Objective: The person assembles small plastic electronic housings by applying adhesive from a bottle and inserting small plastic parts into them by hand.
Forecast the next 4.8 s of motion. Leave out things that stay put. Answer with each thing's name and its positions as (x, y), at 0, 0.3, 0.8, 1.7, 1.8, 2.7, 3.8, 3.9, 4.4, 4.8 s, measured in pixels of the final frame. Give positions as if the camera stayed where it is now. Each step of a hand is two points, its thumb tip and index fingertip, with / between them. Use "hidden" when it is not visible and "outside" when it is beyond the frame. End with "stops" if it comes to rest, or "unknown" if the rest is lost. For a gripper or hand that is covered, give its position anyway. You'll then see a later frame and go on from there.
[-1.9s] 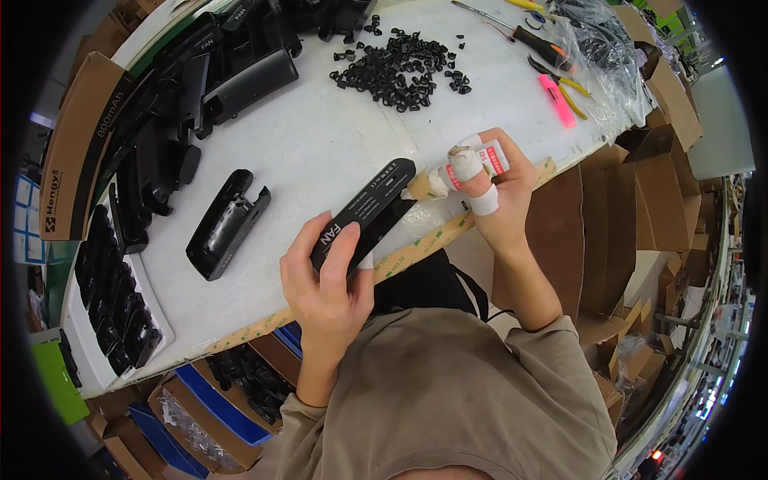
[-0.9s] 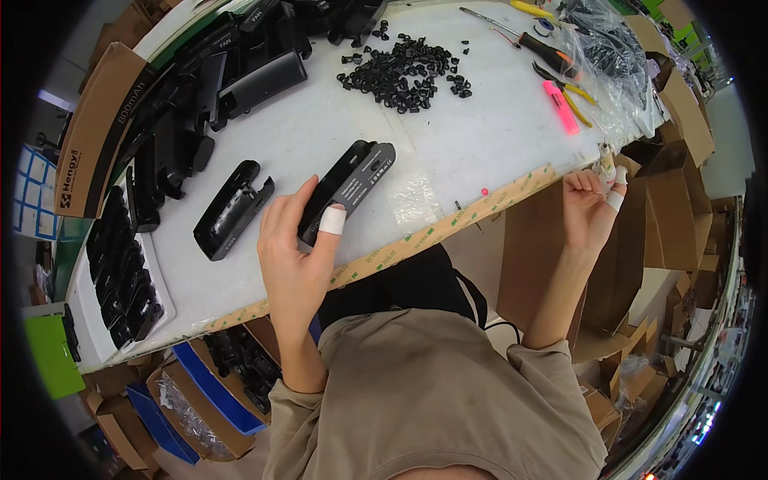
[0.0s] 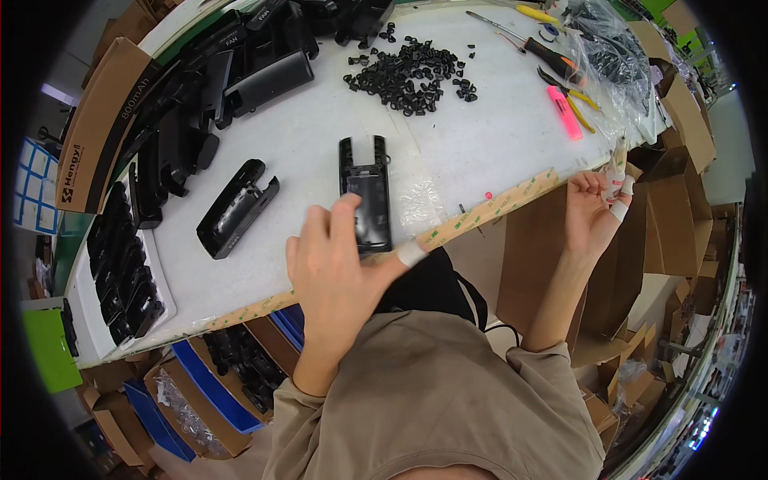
black plastic fan housing: (365, 196) (385, 196) (389, 194) stops
small glue bottle with taped nozzle: (616, 170) (608, 144) (548, 103) stops
small black plastic insert: hidden hidden hidden hidden hidden hidden (453, 135) (453, 136) (453, 134) (372, 234)
left hand: (419, 243)/(353, 200) (426, 262)/(398, 204) (351, 241)/(338, 222) (356, 243)/(348, 236) (359, 244)/(348, 237) (359, 247)/(352, 242) (358, 248)/(354, 244) stops
right hand: (629, 183)/(614, 173) (614, 162)/(604, 132) (532, 117)/(545, 96) (441, 112)/(449, 97) (440, 111)/(448, 96) (441, 110)/(444, 92) (470, 145)/(463, 127) (469, 146)/(463, 129) (463, 155)/(472, 132) (407, 243)/(385, 218)

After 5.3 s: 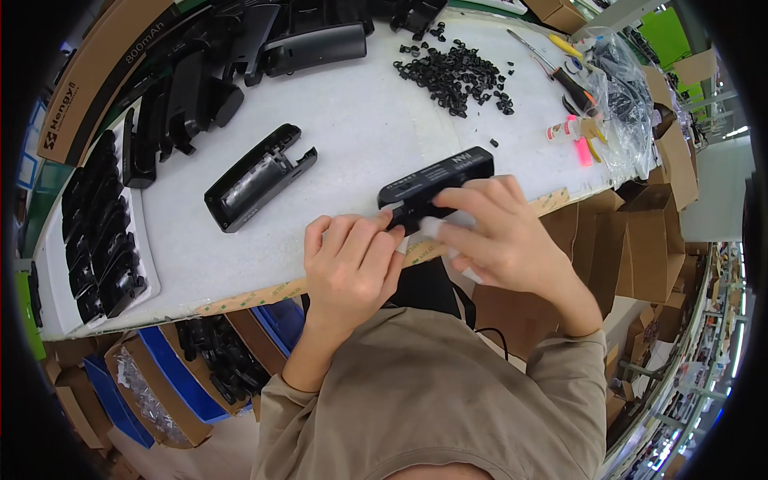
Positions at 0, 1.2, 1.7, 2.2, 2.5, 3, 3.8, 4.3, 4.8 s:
black plastic fan housing: (434, 187) (433, 187) (440, 189) (441, 190) (438, 189) (425, 182) (409, 164) (404, 161) (403, 159)
small glue bottle with taped nozzle: (570, 128) (531, 208) (488, 223) (485, 227) (488, 230) (587, 186) (624, 199) (619, 202) (614, 207)
left hand: (392, 234)/(388, 237) (391, 232)/(390, 235) (393, 234)/(392, 244) (393, 235)/(392, 245) (393, 234)/(392, 244) (391, 237)/(393, 229) (378, 215)/(369, 208) (365, 201)/(357, 189) (365, 196)/(358, 178)
right hand: (460, 253)/(455, 227) (572, 221)/(544, 195) (489, 221)/(495, 211) (479, 227)/(490, 210) (483, 229)/(495, 214) (611, 195)/(588, 180) (630, 203)/(625, 194) (625, 207)/(620, 196) (623, 210)/(617, 198)

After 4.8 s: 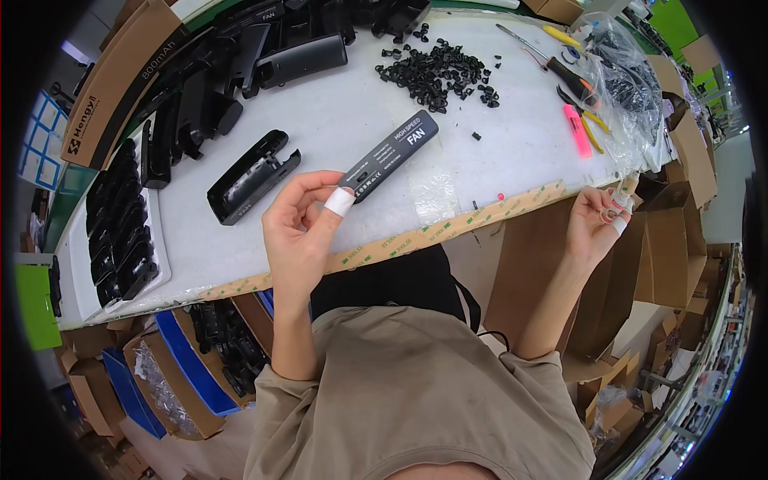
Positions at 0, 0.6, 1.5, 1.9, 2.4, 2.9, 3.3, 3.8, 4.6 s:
black plastic fan housing: (388, 157) (381, 167) (184, 256) (177, 233) (171, 237) (163, 242) stops
small glue bottle with taped nozzle: (620, 200) (627, 186) (606, 153) (604, 153) (607, 151) (604, 155) (596, 147) (581, 144) (581, 143)
left hand: (345, 192)/(339, 176) (335, 202)/(332, 182) (136, 232)/(141, 232) (152, 191)/(158, 193) (138, 206)/(141, 193) (261, 215)/(218, 180) (271, 197)/(244, 152) (263, 198)/(238, 151) (263, 204)/(245, 153)
right hand: (630, 203)/(623, 191) (636, 200)/(627, 167) (612, 158)/(607, 134) (608, 158)/(605, 133) (611, 163)/(606, 136) (612, 161)/(606, 135) (585, 151)/(597, 133) (563, 150)/(578, 143) (564, 176)/(576, 185)

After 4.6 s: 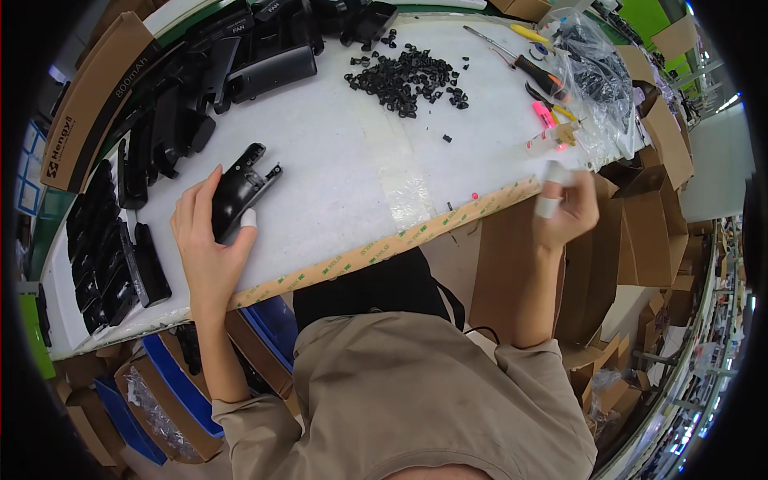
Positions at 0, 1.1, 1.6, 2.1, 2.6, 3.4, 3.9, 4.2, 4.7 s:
black plastic fan housing: (242, 193) (353, 208) (354, 207) stops
small black plastic insert: (446, 138) (446, 138) (450, 144) (453, 149) (460, 191) hidden hidden hidden hidden
left hand: (240, 220)/(220, 170) (352, 235)/(342, 175) unknown
right hand: (536, 170)/(548, 179) (472, 131)/(453, 125) (475, 145)/(452, 137) (461, 157)/(462, 148) (484, 205)/(474, 189) (447, 293)/(443, 283) (410, 102)/(421, 66) (399, 126)/(398, 104) (396, 142)/(395, 125)

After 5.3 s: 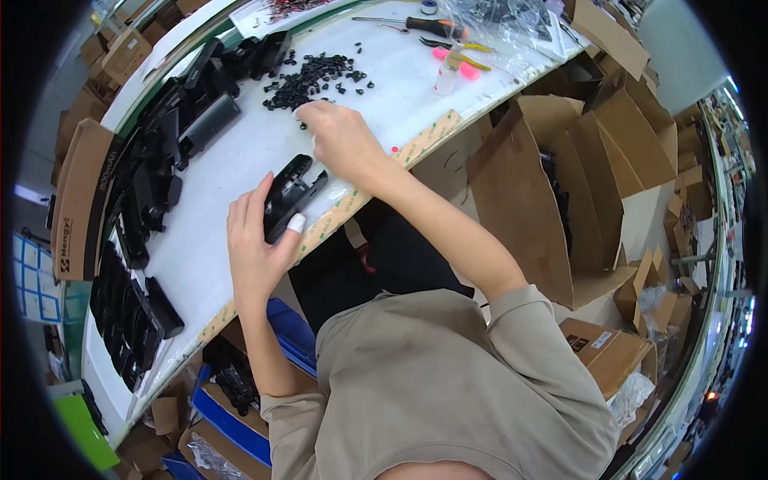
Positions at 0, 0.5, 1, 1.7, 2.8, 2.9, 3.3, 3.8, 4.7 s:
small glue bottle with taped nozzle: (449, 71) (449, 71) (449, 71) (449, 71) (449, 71) (449, 71) (461, 73) (400, 117) (344, 147)
small black plastic insert: (302, 126) (302, 126) (320, 124) (345, 123) hidden hidden hidden hidden hidden
left hand: (293, 219)/(268, 175) (303, 223)/(275, 177) (301, 227)/(275, 179) (303, 228)/(278, 180) (284, 238)/(276, 184) (285, 236)/(276, 182) (286, 238)/(272, 182) (290, 237)/(278, 181) (288, 237)/(286, 186)
right hand: (320, 128)/(303, 115) (363, 117)/(339, 108) (360, 127)/(331, 117) (364, 122)/(350, 113) (392, 132)/(386, 111) (470, 98)/(476, 91) (449, 89)/(487, 57) (416, 96)/(411, 105) (326, 144)/(352, 142)

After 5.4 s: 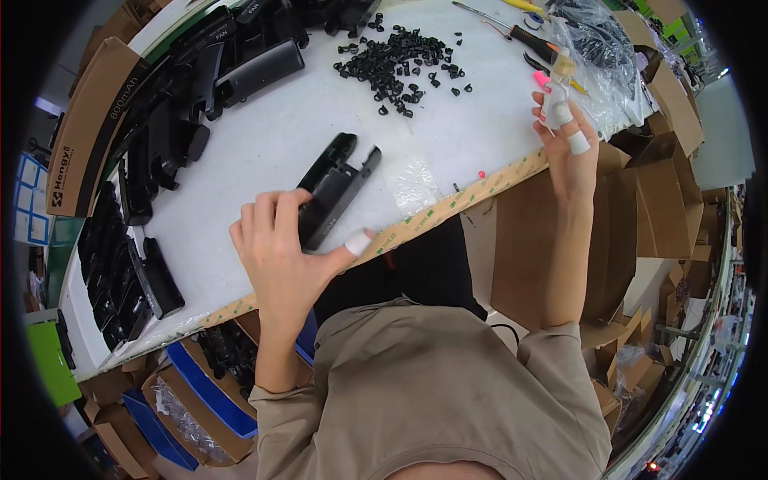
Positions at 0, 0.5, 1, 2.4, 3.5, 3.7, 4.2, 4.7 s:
black plastic fan housing: (335, 192) (380, 183) (378, 178) (382, 172) (388, 176) stops
small glue bottle with taped nozzle: (557, 96) (533, 93) (529, 88) (529, 88) (529, 88) (529, 88) (545, 121) (446, 185)
left hand: (363, 234)/(305, 198) (340, 221)/(322, 184) (331, 224)/(323, 211) (334, 227)/(330, 217) (345, 227)/(343, 226) unknown
right hand: (564, 109)/(548, 90) (519, 104)/(533, 81) (529, 107)/(563, 81) (443, 124)/(438, 114) (525, 148)/(532, 128) (538, 111)/(569, 93) (573, 129)/(540, 100) (458, 176)/(453, 153)

